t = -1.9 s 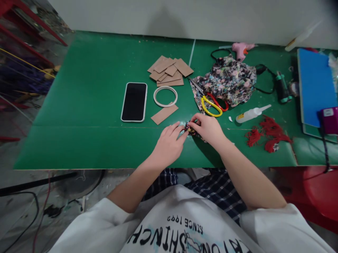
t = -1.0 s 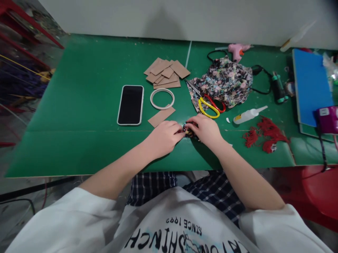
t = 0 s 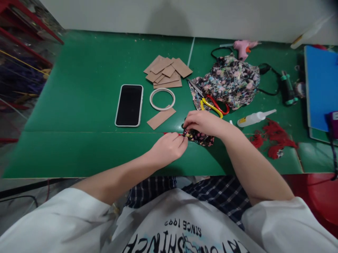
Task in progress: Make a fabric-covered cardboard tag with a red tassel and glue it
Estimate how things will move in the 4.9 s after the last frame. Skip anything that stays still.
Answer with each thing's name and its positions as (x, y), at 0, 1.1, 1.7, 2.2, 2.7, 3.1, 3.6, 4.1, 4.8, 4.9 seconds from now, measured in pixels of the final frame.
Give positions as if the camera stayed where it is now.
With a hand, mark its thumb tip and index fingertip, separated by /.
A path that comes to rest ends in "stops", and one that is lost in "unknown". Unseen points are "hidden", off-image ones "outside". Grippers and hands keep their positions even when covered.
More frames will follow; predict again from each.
left hand: (184, 142)/(186, 139) (185, 141)/(185, 140) (185, 141)/(184, 140) (185, 142)/(190, 135) (181, 142)/(189, 137) (180, 140)/(190, 132) (181, 147)/(190, 138) (186, 154)/(193, 137) (191, 163)/(200, 139) (192, 160)/(201, 138)
right hand: (190, 126)/(184, 129) (186, 127)/(186, 128) (191, 129)/(196, 127) (198, 135)/(207, 137) (204, 134)/(205, 128) (205, 136)/(206, 135) stops

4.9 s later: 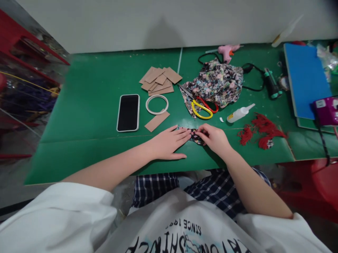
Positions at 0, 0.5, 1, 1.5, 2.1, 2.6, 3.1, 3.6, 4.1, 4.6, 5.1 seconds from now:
floral fabric-covered cardboard tag with red tassel: (195, 136) (193, 136) (192, 136) (192, 135) (194, 135) (194, 136) (193, 135) (194, 136) (193, 135) (187, 134) (185, 132)
left hand: (187, 156)/(194, 136) (182, 151)/(188, 135) (180, 144)/(183, 127) (178, 146)/(183, 135) (182, 147)/(186, 133) (184, 145)/(188, 129) (179, 142)/(183, 130) (178, 132)/(175, 119) (176, 134)/(172, 141) (176, 141)/(171, 145) (180, 144)/(181, 135)
right hand: (198, 133)/(199, 134) (197, 133)/(198, 134) (197, 133)/(198, 134) (197, 133)/(198, 134) (198, 133)/(198, 134) (198, 133)/(198, 133) (198, 133)/(198, 133) (199, 133)/(198, 133) (202, 130)/(201, 131) (185, 142)/(184, 127) (184, 147)/(184, 127)

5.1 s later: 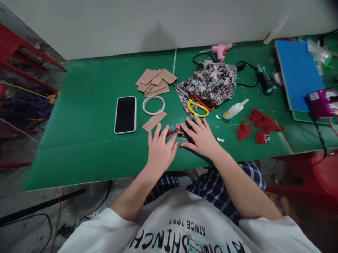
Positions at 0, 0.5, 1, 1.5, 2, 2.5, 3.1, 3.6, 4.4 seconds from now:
left hand: (178, 143)/(178, 133) (176, 141)/(177, 133) (165, 139)/(167, 130) (166, 139)/(161, 142) (170, 140)/(169, 137) (169, 142)/(169, 138) (175, 148)/(179, 142) (175, 148)/(180, 143) (174, 148)/(179, 139)
right hand: (181, 145)/(181, 126) (180, 146)/(178, 127) (177, 149)/(174, 132) (176, 149)/(174, 131) (181, 154)/(177, 139) (179, 135)/(178, 134) (177, 137)/(177, 137) (180, 135)/(179, 137) (186, 139)/(179, 134)

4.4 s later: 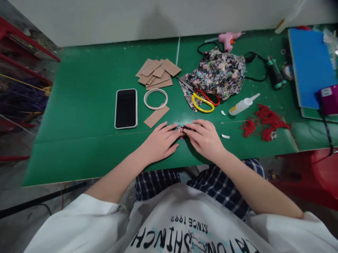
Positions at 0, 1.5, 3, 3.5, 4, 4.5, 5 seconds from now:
floral fabric-covered cardboard tag with red tassel: (184, 132) (197, 130) (200, 131) (204, 129) (192, 132) stops
white glue bottle with yellow label: (242, 106) (242, 106) (242, 106) (242, 106) (242, 106) (242, 105) (249, 111)
left hand: (178, 144)/(183, 135) (183, 147)/(188, 137) (192, 140)/(194, 136) (184, 129)/(182, 120) (178, 128)/(178, 125) (177, 138)/(184, 133) (202, 156)/(211, 152)
right hand: (190, 136)/(183, 130) (192, 145)/(186, 132) (206, 127)/(205, 123) (179, 137)/(176, 133) (252, 117)/(265, 106) (235, 109)/(246, 101) (236, 112)/(240, 110)

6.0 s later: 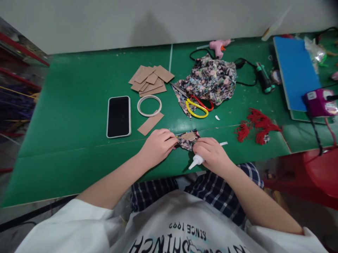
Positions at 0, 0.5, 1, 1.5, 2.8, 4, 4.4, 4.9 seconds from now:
white glue bottle with yellow label: (199, 159) (205, 123) (185, 115) (198, 103) (207, 107) (198, 115) (200, 114) (203, 112)
left hand: (177, 143)/(178, 142) (173, 140)/(177, 132) (175, 153)/(183, 146) (176, 151)/(183, 146) (177, 149)/(183, 145) (177, 149)/(183, 145) (177, 149)/(183, 145) (177, 145)/(182, 138)
right hand: (196, 152)/(193, 154) (194, 132)/(200, 124) (186, 110)/(184, 111) (197, 101)/(197, 89) (200, 105)/(197, 98) (194, 103)/(193, 114) (196, 100)/(195, 113) (198, 100)/(191, 104)

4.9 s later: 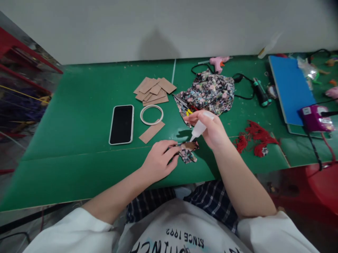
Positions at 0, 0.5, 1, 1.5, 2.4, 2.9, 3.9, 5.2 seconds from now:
floral fabric-covered cardboard tag with red tassel: (187, 150) (195, 158) stops
white glue bottle with yellow label: (202, 125) (177, 124) (171, 127) (175, 126) (187, 127) (184, 126) (187, 128) (191, 130)
left hand: (177, 155)/(182, 147) (194, 134)/(188, 128) (164, 109)/(186, 111) (193, 126)/(189, 111) (199, 139)/(191, 136) (195, 133)/(190, 131) (198, 136)/(190, 135) (196, 136)/(194, 135)
right hand: (198, 114)/(191, 116) (213, 116)/(207, 101) (208, 116)/(202, 106) (198, 123)/(191, 116) (187, 133)/(182, 123) (180, 130)/(187, 123) (184, 135)/(181, 124) (184, 139)/(181, 128)

